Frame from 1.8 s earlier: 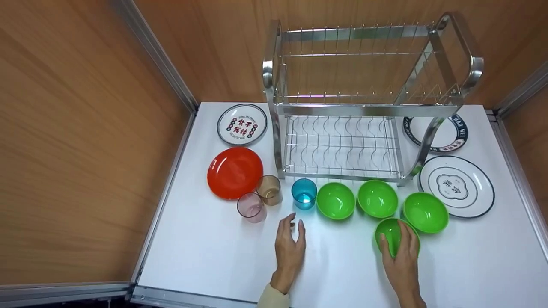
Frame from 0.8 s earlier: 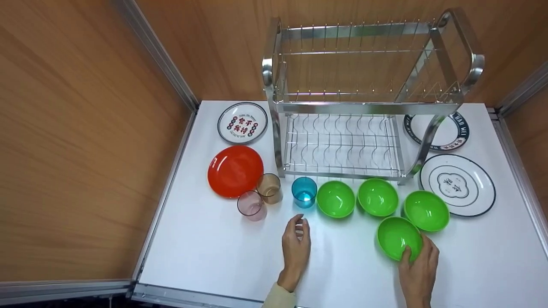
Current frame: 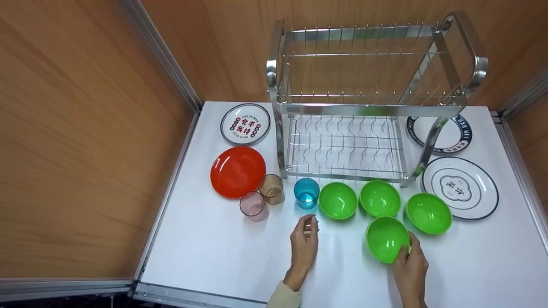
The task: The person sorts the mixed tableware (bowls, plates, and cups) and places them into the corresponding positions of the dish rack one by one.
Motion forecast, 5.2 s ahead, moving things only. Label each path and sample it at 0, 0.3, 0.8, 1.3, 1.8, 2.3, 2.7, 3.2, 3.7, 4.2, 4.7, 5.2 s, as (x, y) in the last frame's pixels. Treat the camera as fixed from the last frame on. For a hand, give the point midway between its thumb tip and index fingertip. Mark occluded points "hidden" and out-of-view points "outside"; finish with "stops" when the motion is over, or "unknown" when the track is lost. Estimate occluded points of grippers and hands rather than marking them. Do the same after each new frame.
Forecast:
green plastic bowl: (388, 240) (375, 233) (358, 230) (353, 225) (353, 219) (348, 199) (332, 174) (327, 150) (321, 135) (315, 124) (317, 119) (314, 114)
left hand: (311, 217) (320, 215) (331, 210) (338, 207) (345, 204) (342, 187) (328, 166) (322, 142) (318, 128) (314, 120) (318, 117) (316, 113)
right hand: (405, 240) (390, 230) (370, 221) (364, 213) (362, 206) (358, 198) (360, 201) (378, 205) (399, 208) (417, 212) (433, 217) (442, 221)

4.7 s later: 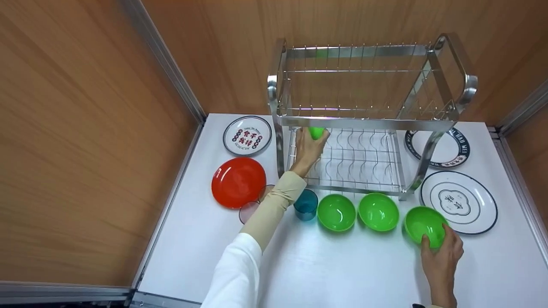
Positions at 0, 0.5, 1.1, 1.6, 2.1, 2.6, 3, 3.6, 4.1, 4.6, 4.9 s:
green plastic bowl: (316, 132) (314, 127) (312, 126) (310, 125) (308, 125) (309, 123) (307, 123) (306, 126) (303, 134) stops
green plastic bowl: (426, 227) (428, 227) (427, 227) (422, 226) (424, 228) (425, 231) (424, 230) (423, 229) (418, 222) (411, 217) (405, 212)
left hand: (317, 129) (315, 126) (310, 127) (307, 125) (306, 125) (303, 126) (301, 128) (301, 122) (311, 122) (320, 129) (333, 135)
right hand: (432, 231) (441, 235) (435, 235) (438, 235) (439, 238) (439, 240) (437, 238) (437, 234) (429, 226) (422, 218) (417, 212)

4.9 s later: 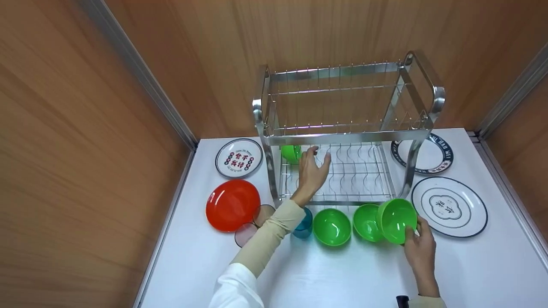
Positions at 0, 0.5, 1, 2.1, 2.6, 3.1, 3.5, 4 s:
green plastic bowl: (397, 221) (385, 216) (377, 212) (372, 211) (372, 211) (365, 197) (354, 185) (344, 172)
left hand: (320, 151) (339, 164) (346, 172) (370, 190) (374, 194) (365, 181) (354, 169) (342, 155)
right hand: (410, 220) (396, 212) (387, 208) (378, 203) (376, 203) (377, 206) (381, 210) (387, 213)

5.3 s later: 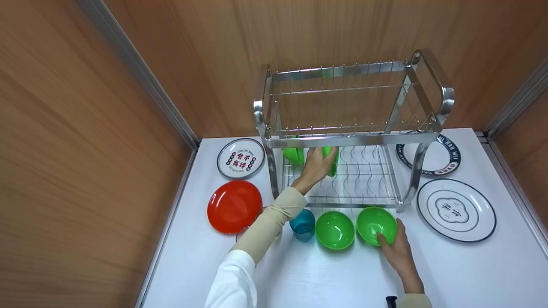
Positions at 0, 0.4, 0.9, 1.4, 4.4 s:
green plastic bowl: (330, 158) (325, 154) (321, 149) (319, 148) (315, 151)
left hand: (330, 145) (328, 148) (323, 144) (321, 147) (316, 139)

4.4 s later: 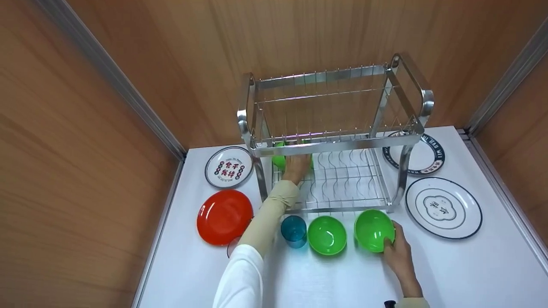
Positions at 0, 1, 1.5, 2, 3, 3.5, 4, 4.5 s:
green plastic bowl: (374, 231) (367, 222) (360, 218) (358, 217) (354, 210) (342, 197) (331, 185) (310, 169)
left hand: (303, 145) (325, 155) (348, 178) (361, 195) (353, 192) (340, 181) (328, 171) (306, 157)
right hand: (385, 230) (376, 215) (368, 208) (365, 205) (362, 211) (351, 223) (348, 226) (338, 232)

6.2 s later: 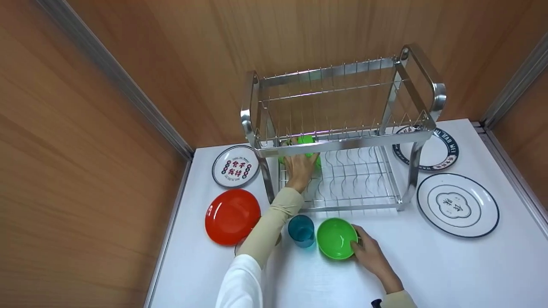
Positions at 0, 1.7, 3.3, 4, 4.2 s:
green plastic bowl: (337, 239) (337, 238) (346, 238) (352, 229) (353, 226)
right hand: (347, 233) (346, 233) (355, 232) (361, 223) (362, 220)

